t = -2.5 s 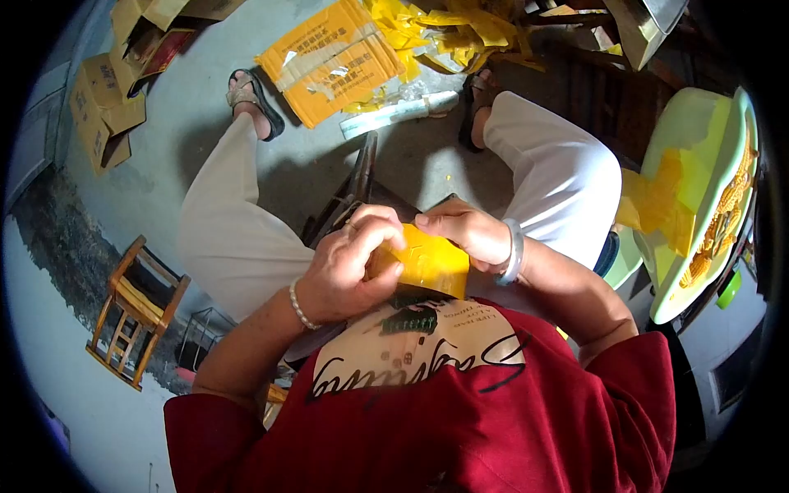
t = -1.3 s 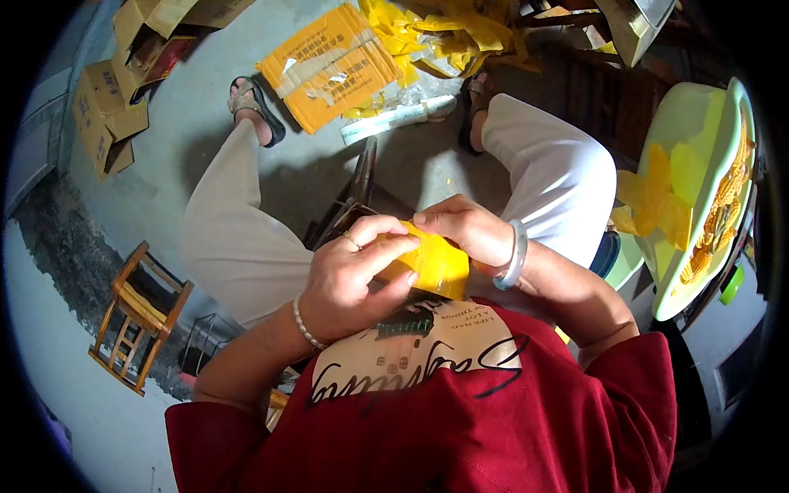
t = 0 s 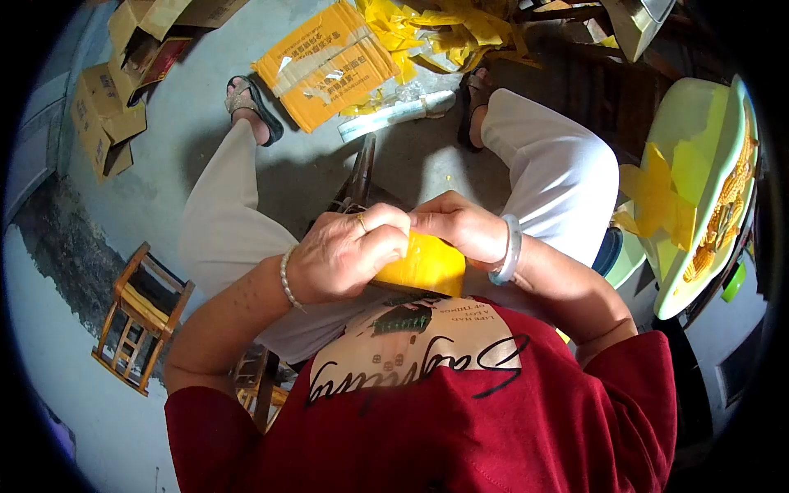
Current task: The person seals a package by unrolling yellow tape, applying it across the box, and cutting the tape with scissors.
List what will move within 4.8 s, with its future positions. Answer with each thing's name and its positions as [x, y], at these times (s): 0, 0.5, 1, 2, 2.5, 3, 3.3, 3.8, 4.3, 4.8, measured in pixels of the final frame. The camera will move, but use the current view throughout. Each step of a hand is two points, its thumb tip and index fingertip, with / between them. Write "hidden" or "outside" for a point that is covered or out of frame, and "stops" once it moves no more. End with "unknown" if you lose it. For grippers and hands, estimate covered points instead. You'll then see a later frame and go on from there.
yellow tape roll: [428, 264] [416, 259] [419, 253] [411, 201] [423, 208] [436, 217] [457, 241] [451, 246] stops
left hand: [397, 253]/[398, 246] [377, 238]/[379, 238] [367, 228]/[374, 232] [332, 216]/[336, 222] [337, 192]/[338, 188] [382, 247]/[380, 212] [431, 277]/[446, 235] [434, 271]/[438, 248] [434, 263]/[438, 249] [429, 269]/[433, 255]
right hand: [405, 219]/[400, 243] [409, 217]/[415, 242] [417, 207]/[425, 232] [439, 204]/[430, 194] [436, 201]/[425, 189] [438, 186]/[427, 200] [442, 191]/[433, 218] [424, 203]/[423, 228] stops

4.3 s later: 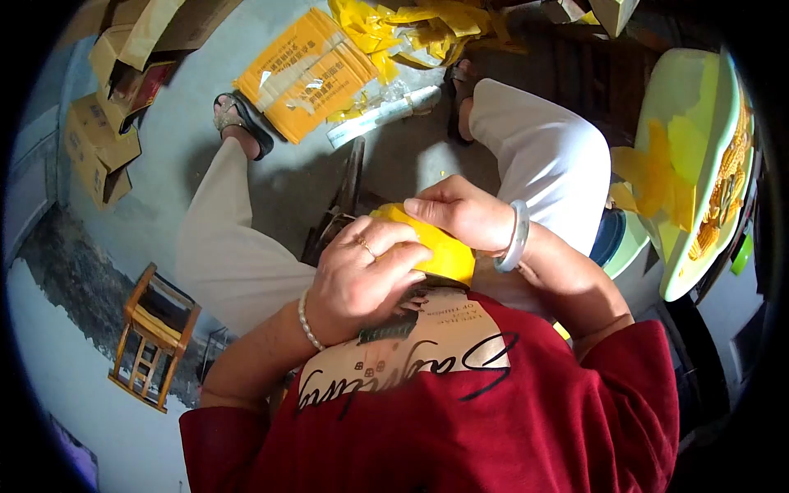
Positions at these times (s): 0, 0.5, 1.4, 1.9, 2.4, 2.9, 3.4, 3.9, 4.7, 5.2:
yellow tape roll: [435, 249] [431, 248] [425, 252] [425, 253] [423, 253] [420, 250] [408, 251] [406, 223] [401, 121] [374, 119]
left hand: [415, 268]/[416, 256] [412, 275]/[412, 262] [411, 286]/[410, 263] [409, 279]/[402, 272] [404, 281]/[409, 269] [391, 269]/[384, 265] [348, 245]/[339, 241] [296, 216]/[289, 211] [325, 150]/[327, 141] [345, 141]/[327, 95]
right hand: [404, 207]/[406, 230] [403, 206]/[405, 231] [402, 209]/[405, 229] [396, 207]/[401, 225] [395, 210]/[401, 226] [396, 209]/[406, 229] [398, 207]/[405, 223] [405, 195]/[397, 202] [389, 114]/[400, 93] [383, 127]/[378, 104]

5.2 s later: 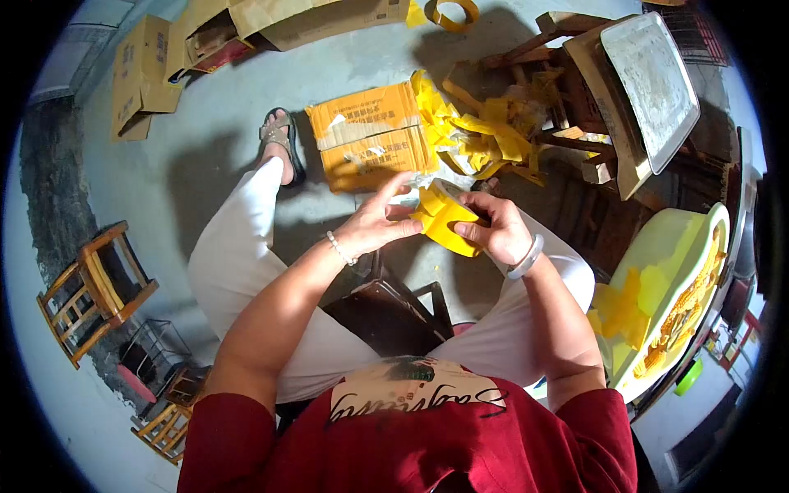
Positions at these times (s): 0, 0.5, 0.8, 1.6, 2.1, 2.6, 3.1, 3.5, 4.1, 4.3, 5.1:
yellow tape roll: [450, 218] [449, 221] [455, 218] [464, 211] [470, 209] [472, 203] [463, 209] [456, 215] stops
left hand: [421, 226]/[413, 177] [417, 237]/[418, 220] [426, 229]/[424, 223] [393, 199]/[391, 198] [387, 188]/[389, 191] [393, 180]/[399, 165] [427, 216]/[419, 210] [417, 211]/[418, 201] [414, 218]/[418, 206] [410, 220]/[415, 214] [418, 209]/[414, 208]
right hand: [457, 228]/[454, 207] [455, 232]/[453, 211] [457, 227]/[455, 203] [477, 226]/[476, 210] [486, 225]/[482, 212] [483, 220]/[481, 206] [475, 224]/[474, 206] [468, 235]/[465, 218] stops

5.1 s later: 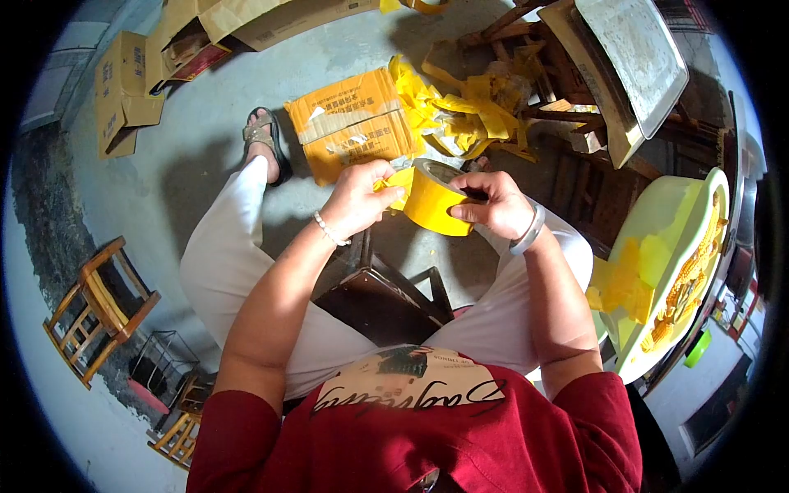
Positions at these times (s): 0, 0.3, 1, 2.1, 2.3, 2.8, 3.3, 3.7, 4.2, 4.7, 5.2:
yellow tape roll: [439, 197] [441, 199] [452, 204] [455, 206] [457, 209] [453, 208] [446, 198] [463, 170] [514, 112] [502, 130] [502, 114]
left hand: [399, 192]/[395, 191] [398, 190]/[392, 190] [383, 187]/[381, 186] [359, 182]/[356, 184] [352, 180]/[349, 181] [322, 174]/[319, 173] [334, 226]/[328, 220] [362, 325]/[372, 308] [371, 351]/[378, 340] [323, 318]/[330, 316] [271, 241]/[277, 235]
right hand: [455, 214]/[450, 195] [458, 216]/[452, 197] [461, 211]/[454, 194] [478, 231]/[468, 208] [483, 232]/[472, 211] [479, 235]/[481, 215] [489, 231]/[475, 218] [481, 199]/[481, 185] [523, 118]/[525, 108] [531, 124]/[549, 100] [523, 114]/[520, 82]

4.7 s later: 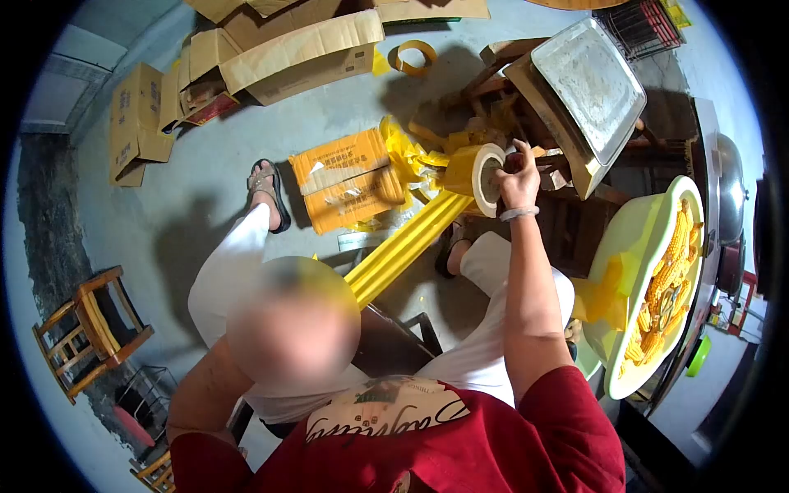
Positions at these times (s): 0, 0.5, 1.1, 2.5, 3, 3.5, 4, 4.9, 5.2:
yellow tape roll: [476, 177] [476, 164] [440, 157] [421, 155] [413, 154] stops
left hand: [330, 319]/[335, 314] [286, 262]/[292, 256] [285, 196]/[287, 190] [290, 202]/[294, 195] [289, 205]/[292, 198] [289, 206]/[293, 198] [283, 210]/[290, 201] [259, 190]/[258, 189] [294, 194]/[291, 196]
right hand: [499, 169]/[512, 147] [493, 162]/[488, 134] [457, 156]/[444, 131] [430, 159]/[423, 133] [435, 155]/[421, 132] [409, 197]/[396, 173] [355, 196]/[342, 184] [311, 212]/[301, 199] [309, 209]/[299, 199]

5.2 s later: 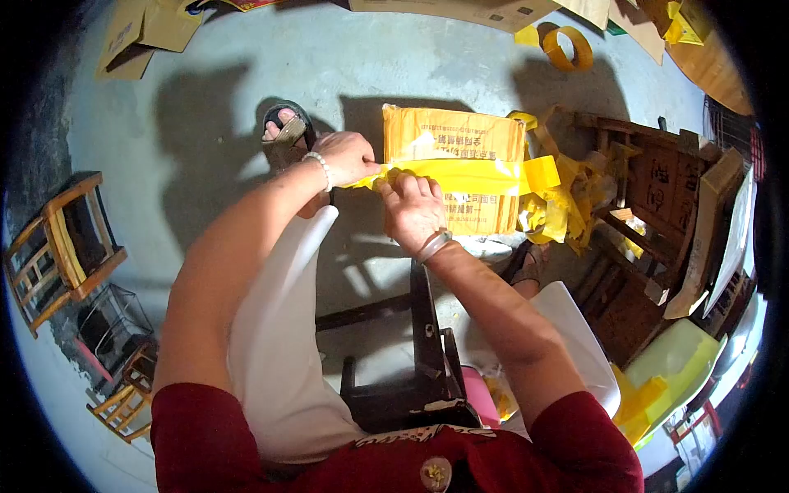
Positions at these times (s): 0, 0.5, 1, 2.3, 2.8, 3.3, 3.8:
left hand: [374, 167]/[366, 165] [371, 165]/[367, 166] [373, 169]/[373, 164] [395, 165]/[392, 167] [395, 159]/[386, 174] [478, 208]/[489, 193] [527, 255]/[504, 229]
right hand: [395, 205]/[383, 181] [394, 204]/[383, 182] [396, 209]/[385, 182] [501, 200]/[527, 176] [503, 211]/[519, 183] [492, 237]/[500, 214] [509, 258]/[508, 254]

